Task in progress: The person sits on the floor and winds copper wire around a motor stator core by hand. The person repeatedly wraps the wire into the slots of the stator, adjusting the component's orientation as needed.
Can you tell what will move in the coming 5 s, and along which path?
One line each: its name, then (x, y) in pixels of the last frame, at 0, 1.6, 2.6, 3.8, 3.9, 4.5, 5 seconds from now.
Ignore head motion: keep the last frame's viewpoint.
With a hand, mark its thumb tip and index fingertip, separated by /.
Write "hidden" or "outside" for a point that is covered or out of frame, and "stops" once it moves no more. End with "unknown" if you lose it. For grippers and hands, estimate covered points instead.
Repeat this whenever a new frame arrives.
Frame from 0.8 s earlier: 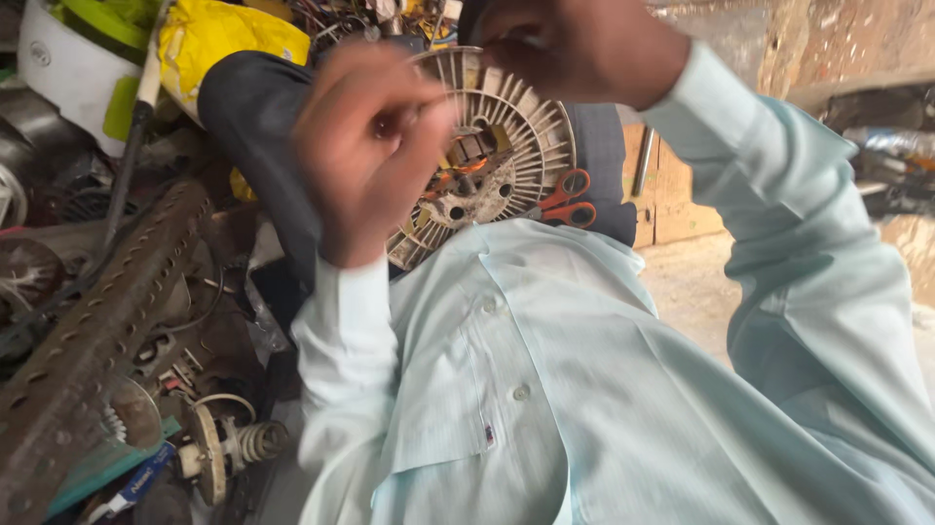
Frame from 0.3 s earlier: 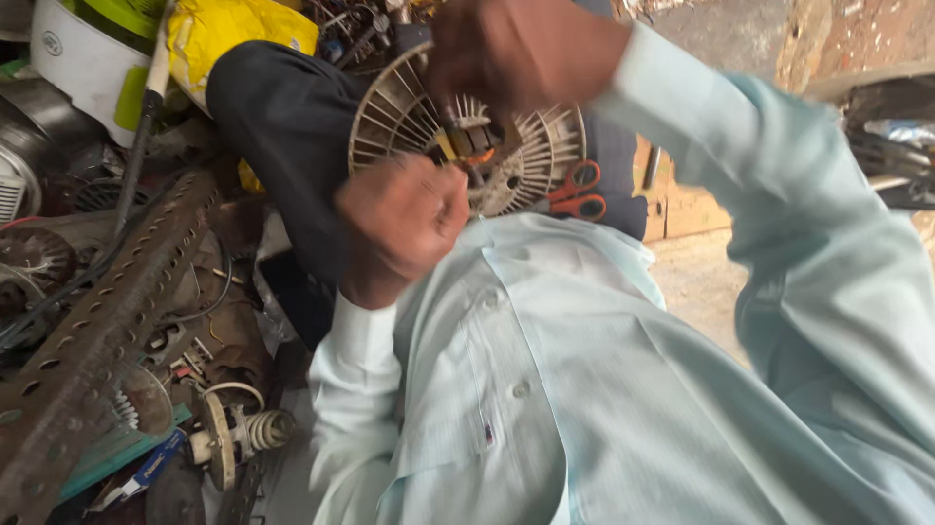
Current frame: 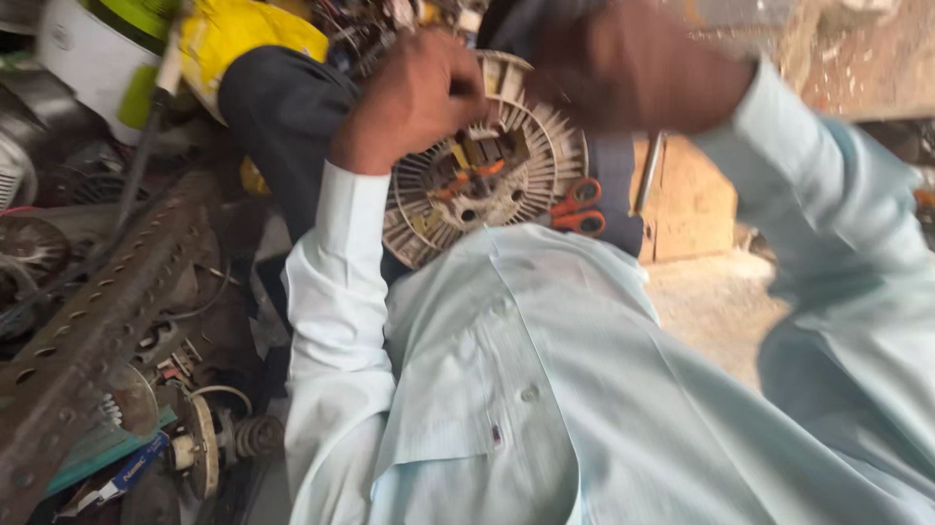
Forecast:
thin copper wire: hidden hidden hidden (475, 135) (475, 89) (473, 84) (478, 122)
left hand: (494, 95)/(470, 83) (469, 93)/(454, 82) (456, 164)/(438, 133) (484, 163)/(474, 176) (459, 126)/(439, 124) (482, 124)/(456, 127) (490, 171)/(483, 166)
right hand: (541, 119)/(531, 106) (590, 77)/(583, 70) unknown

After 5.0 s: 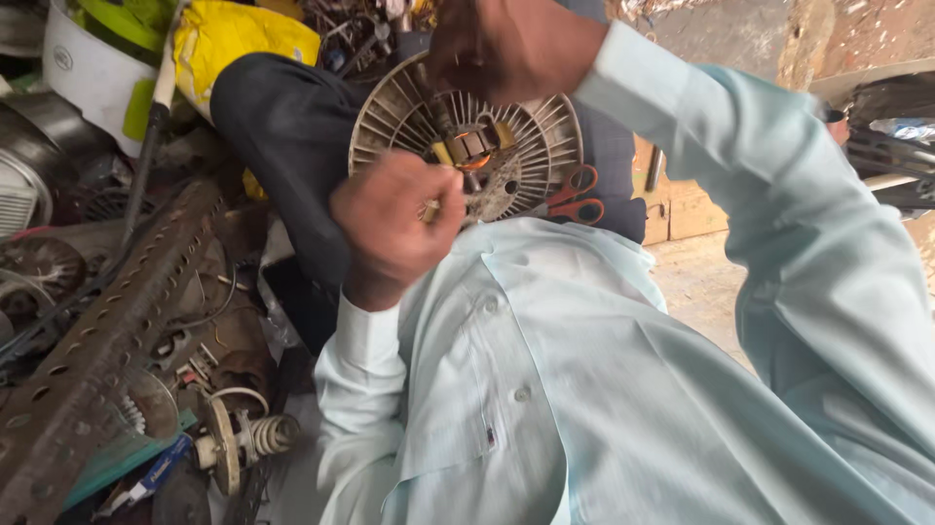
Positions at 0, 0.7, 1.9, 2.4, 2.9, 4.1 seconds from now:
motor stator core with copper windings: (472, 146) (472, 146) (463, 197) (455, 203) (437, 186) (495, 168)
thin copper wire: (446, 131) (450, 96) hidden hidden hidden hidden
left hand: (459, 181)/(450, 176) (457, 134)/(431, 131) (436, 211)/(389, 156) (434, 178)/(426, 155) (450, 209)/(397, 146) (484, 189)/(474, 176)
right hand: (466, 105)/(447, 98) (472, 88)/(463, 79) (516, 133)/(457, 129) (469, 137)/(431, 151) (474, 199)/(446, 166) (485, 197)/(476, 161)

